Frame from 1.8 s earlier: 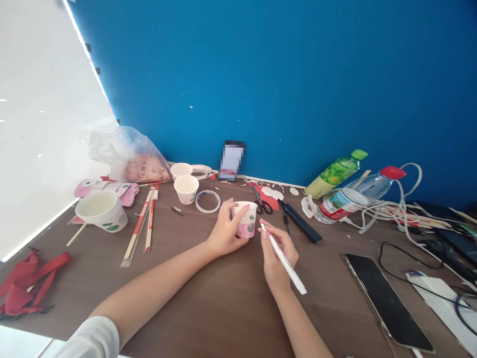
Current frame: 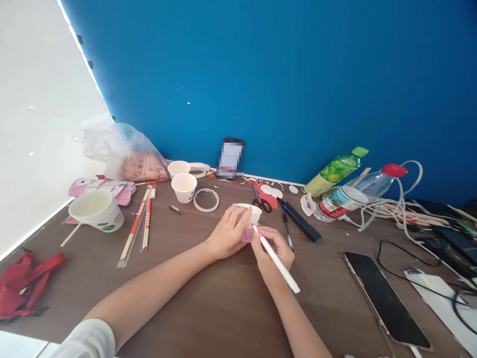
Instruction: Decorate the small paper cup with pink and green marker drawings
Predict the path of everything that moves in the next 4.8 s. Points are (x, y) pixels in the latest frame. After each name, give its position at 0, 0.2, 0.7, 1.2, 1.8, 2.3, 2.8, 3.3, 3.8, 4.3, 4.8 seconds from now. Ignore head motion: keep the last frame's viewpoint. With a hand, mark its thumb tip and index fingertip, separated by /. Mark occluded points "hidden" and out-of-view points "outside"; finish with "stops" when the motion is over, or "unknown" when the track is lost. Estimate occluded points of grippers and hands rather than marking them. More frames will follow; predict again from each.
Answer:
white acrylic marker with pink tip: (277, 260) (276, 259) (278, 260) (283, 260) (282, 258) (283, 258) (291, 257) (296, 256) stops
right hand: (255, 233)/(254, 231) (254, 233)/(254, 232) (255, 232)/(256, 231) (259, 231)/(261, 229) (259, 231)/(260, 228) (260, 229)/(261, 228) (267, 228)/(268, 227) stops

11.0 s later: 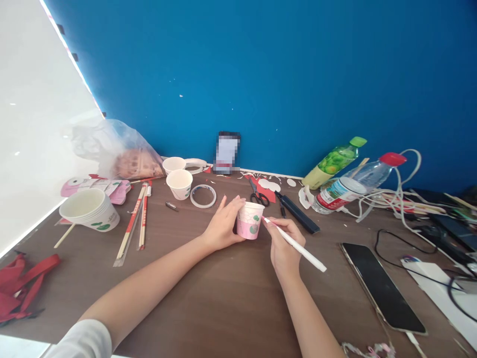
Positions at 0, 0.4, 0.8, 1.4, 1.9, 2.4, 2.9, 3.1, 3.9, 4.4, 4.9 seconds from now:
white acrylic marker with pink tip: (294, 245) (296, 245) (298, 243) (302, 246) (302, 246) (302, 244) (304, 243) (304, 243) (304, 242) (301, 248) (298, 248)
right hand: (268, 221)/(270, 221) (268, 221)/(270, 221) (273, 220)/(272, 221) (271, 221)/(273, 226) (273, 221)/(273, 225) (274, 221)/(275, 225) (276, 219)/(278, 225) (276, 220)/(278, 225) (276, 220)/(279, 226) (271, 223)/(272, 229) (267, 224)/(268, 229)

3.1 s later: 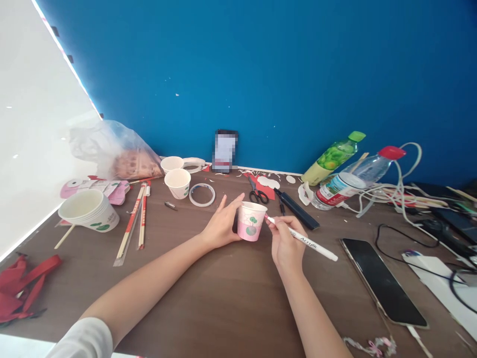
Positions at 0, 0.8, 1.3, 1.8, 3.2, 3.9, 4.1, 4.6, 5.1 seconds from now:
right hand: (274, 217)/(277, 222) (275, 217)/(278, 223) (269, 220)/(271, 225) (266, 221)/(266, 226) (264, 222)/(265, 229) (266, 222)/(268, 229) (273, 220)/(274, 225) stops

